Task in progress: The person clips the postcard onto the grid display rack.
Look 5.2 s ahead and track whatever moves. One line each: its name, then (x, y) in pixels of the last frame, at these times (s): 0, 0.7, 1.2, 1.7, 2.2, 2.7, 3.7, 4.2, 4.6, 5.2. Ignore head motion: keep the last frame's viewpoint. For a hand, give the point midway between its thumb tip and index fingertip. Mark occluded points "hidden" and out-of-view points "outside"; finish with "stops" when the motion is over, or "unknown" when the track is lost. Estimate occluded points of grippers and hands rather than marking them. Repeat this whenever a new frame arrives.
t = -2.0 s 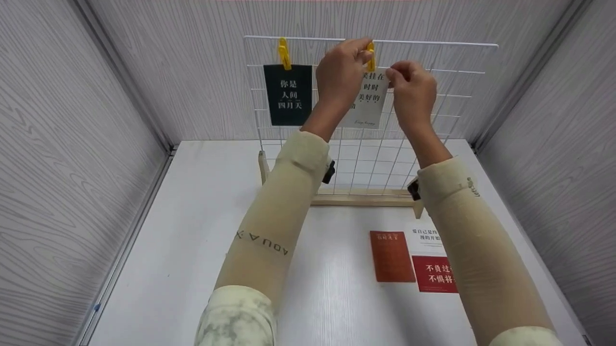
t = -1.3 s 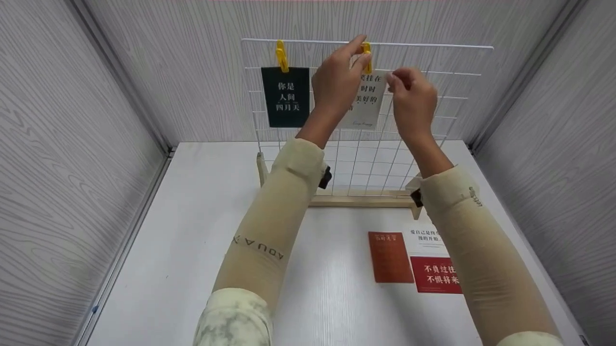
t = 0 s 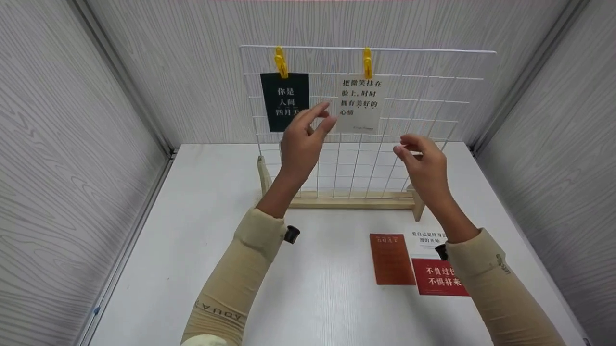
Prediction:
left hand: (328, 106) (297, 170) (269, 200) (242, 229) (222, 247) (222, 249) (233, 250) (231, 251) (226, 240) (233, 235)
right hand: (393, 140) (383, 195) (387, 220) (394, 227) (392, 230) (389, 235) stops

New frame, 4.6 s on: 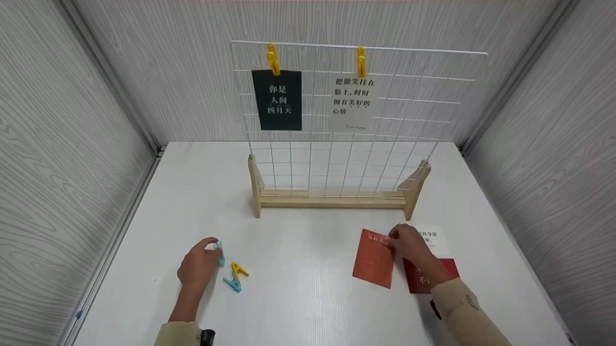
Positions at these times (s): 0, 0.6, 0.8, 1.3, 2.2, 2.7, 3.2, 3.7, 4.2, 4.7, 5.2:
orange postcard: (374, 259) (371, 258) (369, 256) (371, 256) (371, 244) (377, 238) (384, 229) (391, 217) (396, 206) (401, 189) (408, 173)
light blue clothespin: (219, 254) (229, 252) (228, 251) (232, 249) (245, 247) (255, 242) (272, 231) (291, 218) (305, 209) (326, 182) (355, 157)
left hand: (215, 241) (223, 235) (223, 233) (226, 230) (241, 232) (252, 226) (269, 216) (289, 209) (302, 198) (321, 173) (352, 148)
right hand: (382, 232) (381, 235) (380, 234) (382, 230) (385, 219) (393, 213) (401, 206) (409, 193) (415, 180) (421, 163) (431, 147)

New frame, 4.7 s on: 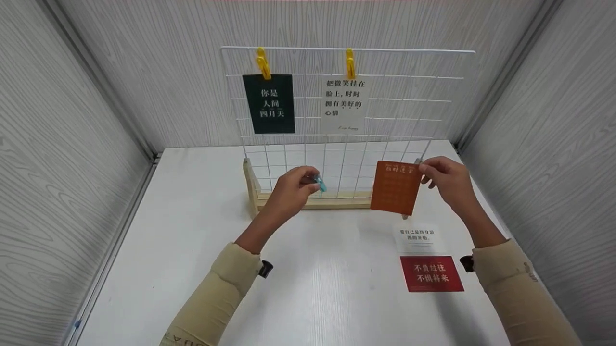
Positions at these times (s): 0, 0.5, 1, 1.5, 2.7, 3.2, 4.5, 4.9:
orange postcard: (396, 188) (401, 172) (412, 149) (411, 134) (411, 115) (417, 113) stops
light blue clothespin: (321, 184) (349, 158) (372, 129) (385, 106) (417, 69) (422, 70) stops
left hand: (316, 175) (345, 149) (369, 120) (381, 95) (415, 55) (420, 55) stops
right hand: (415, 162) (424, 146) (436, 123) (436, 105) (434, 80) stops

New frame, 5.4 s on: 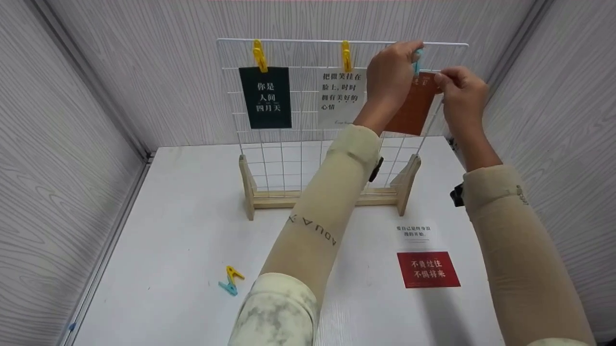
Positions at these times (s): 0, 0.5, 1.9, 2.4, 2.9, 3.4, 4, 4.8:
left hand: (416, 44) (419, 42) (425, 43) (422, 41) (407, 52) (379, 121) (310, 177) (237, 236)
right hand: (432, 69) (433, 67) (435, 65) (436, 69) (438, 86) (429, 129) (421, 180) (424, 231)

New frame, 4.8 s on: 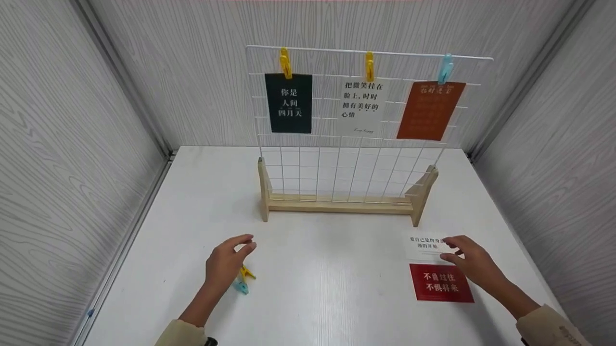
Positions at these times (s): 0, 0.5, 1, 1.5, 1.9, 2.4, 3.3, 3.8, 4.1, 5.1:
yellow clothespin: (247, 273) (247, 273) (248, 271) (251, 268) (255, 268) (258, 261) (265, 263) (263, 272) (263, 261) (271, 254)
red postcard with white text: (441, 284) (441, 284) (440, 283) (440, 283) (440, 281) (439, 281) (435, 277) (426, 273) (421, 273) (386, 256)
left hand: (251, 236) (237, 262) (245, 268) (247, 270) (250, 267) (254, 258) (262, 257) (264, 251) (266, 252) (271, 248)
right hand: (438, 244) (448, 261) (452, 272) (449, 272) (450, 273) (455, 270) (451, 260) (443, 253) (439, 251) (408, 238)

